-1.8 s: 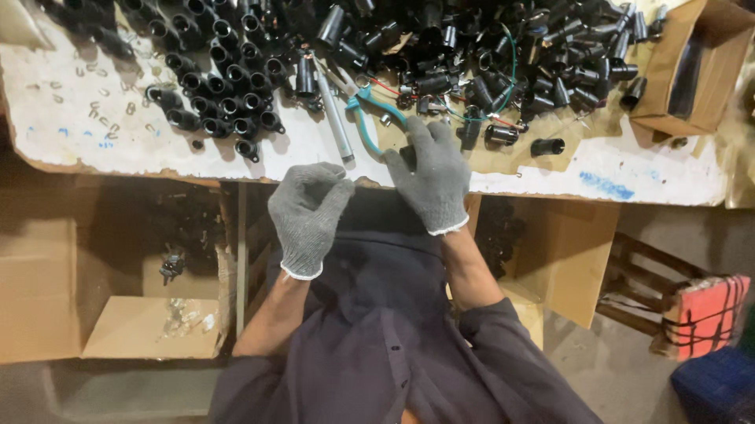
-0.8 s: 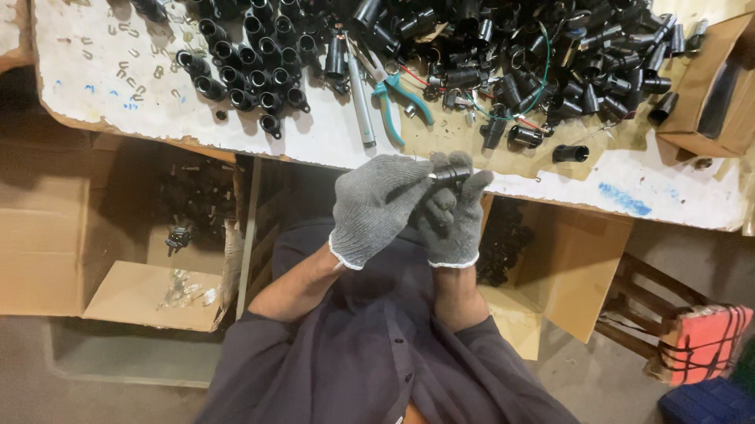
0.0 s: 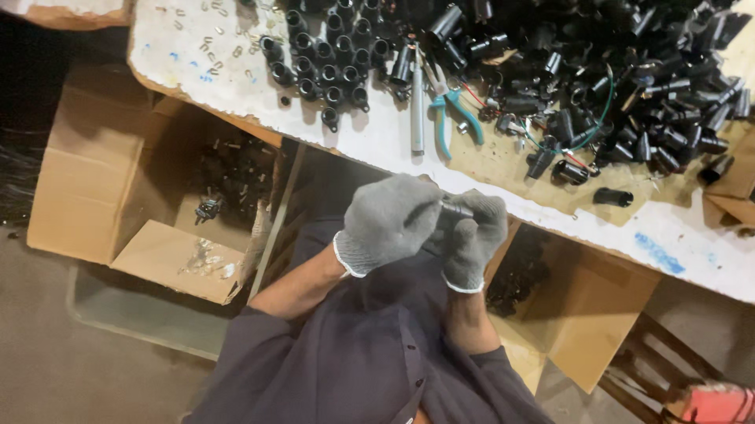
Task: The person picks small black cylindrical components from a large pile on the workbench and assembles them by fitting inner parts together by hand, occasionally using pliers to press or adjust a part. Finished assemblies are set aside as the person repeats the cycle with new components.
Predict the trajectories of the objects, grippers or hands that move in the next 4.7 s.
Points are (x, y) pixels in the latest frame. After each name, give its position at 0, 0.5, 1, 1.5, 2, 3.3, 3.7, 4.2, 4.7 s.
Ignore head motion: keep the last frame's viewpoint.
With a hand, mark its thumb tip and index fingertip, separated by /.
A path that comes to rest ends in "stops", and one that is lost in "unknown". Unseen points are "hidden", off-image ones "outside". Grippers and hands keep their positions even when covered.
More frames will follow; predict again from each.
black cylindrical plastic housing: (454, 211) (369, 161) (286, 112) (294, 92) stops
left hand: (436, 206)/(437, 192) (441, 238)/(446, 208) (306, 108)/(276, 81) (371, 171)/(362, 160) (401, 188)/(401, 176) (427, 230)/(420, 220) (394, 210)/(398, 209) (388, 212)/(392, 202) (381, 209)/(384, 199)
right hand: (465, 228)/(463, 204) (462, 218)/(420, 200) (439, 193)/(439, 185) (492, 131)/(504, 109) (463, 142)/(470, 134) (426, 228)/(430, 222) (440, 223)/(440, 220) (513, 169)/(537, 165) (506, 109)/(512, 85)

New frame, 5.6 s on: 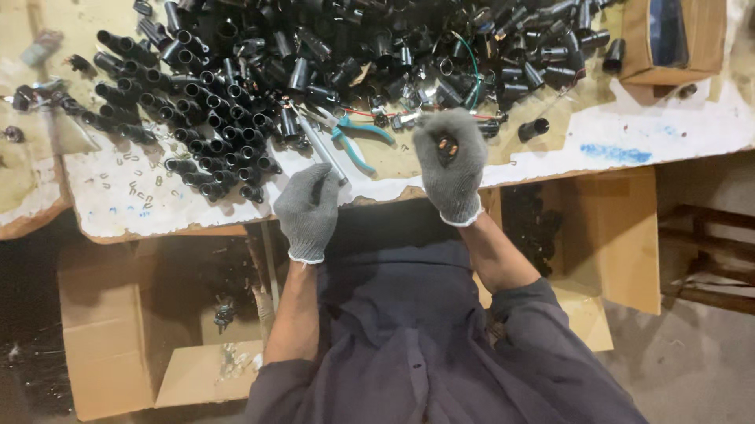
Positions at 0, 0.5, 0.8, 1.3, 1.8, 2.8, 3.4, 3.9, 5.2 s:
black cylindrical socket with copper terminals: (447, 146) (449, 182) (430, 192) (419, 192) (420, 203) hidden (444, 213) stops
thin metal wire pin: hidden hidden hidden hidden hidden (346, 209) (344, 210) (373, 215) hidden
left hand: (332, 174)/(325, 166) (327, 161)/(315, 148) (323, 162)/(298, 142) (397, 214)/(416, 191) (406, 211)/(405, 192) (360, 221)/(357, 217) (357, 221)/(355, 218) (388, 229)/(383, 223) (404, 244)/(403, 231)
right hand: (416, 129)/(429, 127) (418, 162)/(431, 172) (404, 177)/(423, 157) (426, 168)/(411, 163) (397, 212)/(413, 168) (446, 213)/(438, 193) (422, 215)/(441, 165) (409, 213)/(427, 165) (472, 180)/(438, 184)

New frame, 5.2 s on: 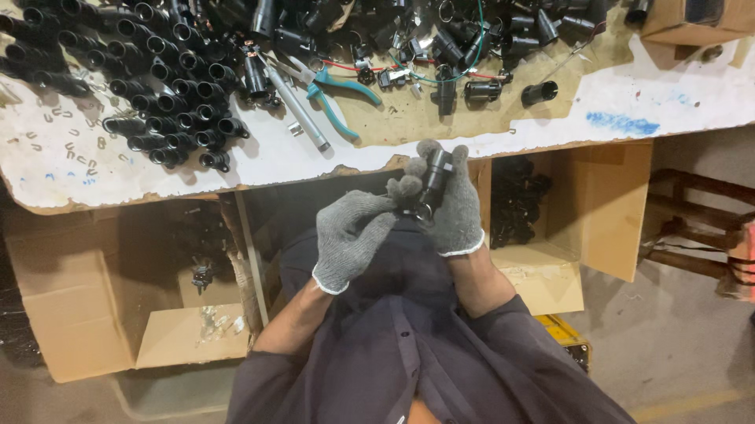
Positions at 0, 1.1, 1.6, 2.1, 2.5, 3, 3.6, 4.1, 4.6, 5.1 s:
black cylindrical socket with copper terminals: (433, 183) (418, 182) (412, 181) (429, 185) hidden hidden hidden hidden hidden hidden
black cylindrical plastic housing: hidden hidden hidden hidden hidden hidden hidden (446, 88) (466, 82) (467, 87)
left hand: (391, 218)/(390, 203) (401, 205)/(392, 191) (383, 194)/(381, 186) (418, 211)/(410, 202) (402, 220)/(400, 212) (360, 134)/(355, 127) (377, 137)/(368, 131) (378, 134)/(370, 127) (414, 90)/(412, 89) (417, 105)/(420, 99)
right hand: (469, 146)/(430, 150) (452, 169)/(419, 163) (444, 178)/(418, 158) (458, 157)/(426, 156) (554, 202)/(554, 200) (481, 149)/(497, 130) (447, 66)/(469, 19) (462, 96)/(472, 64) (487, 90)/(487, 55) (495, 75)/(481, 49)

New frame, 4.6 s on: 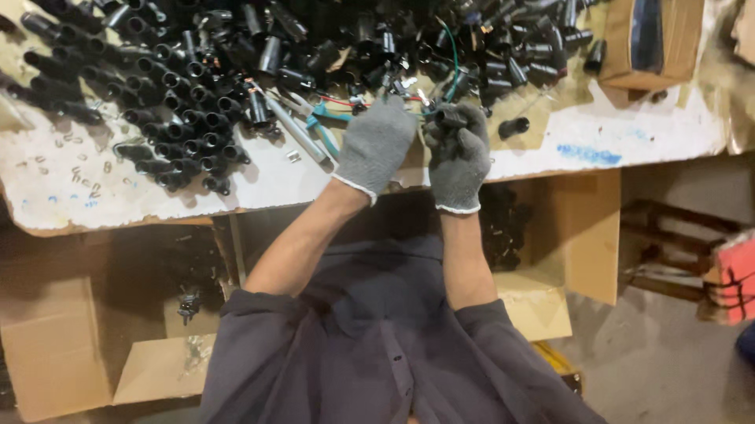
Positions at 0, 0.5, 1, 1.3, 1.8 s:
left hand: (402, 125)/(400, 124) (405, 138)/(407, 133) (403, 163)/(407, 153) (398, 193)/(401, 185) (395, 165)/(396, 154)
right hand: (467, 126)/(466, 96) (473, 113)/(460, 91) (480, 108)/(463, 90) (480, 113)/(465, 93) (464, 118)/(456, 95)

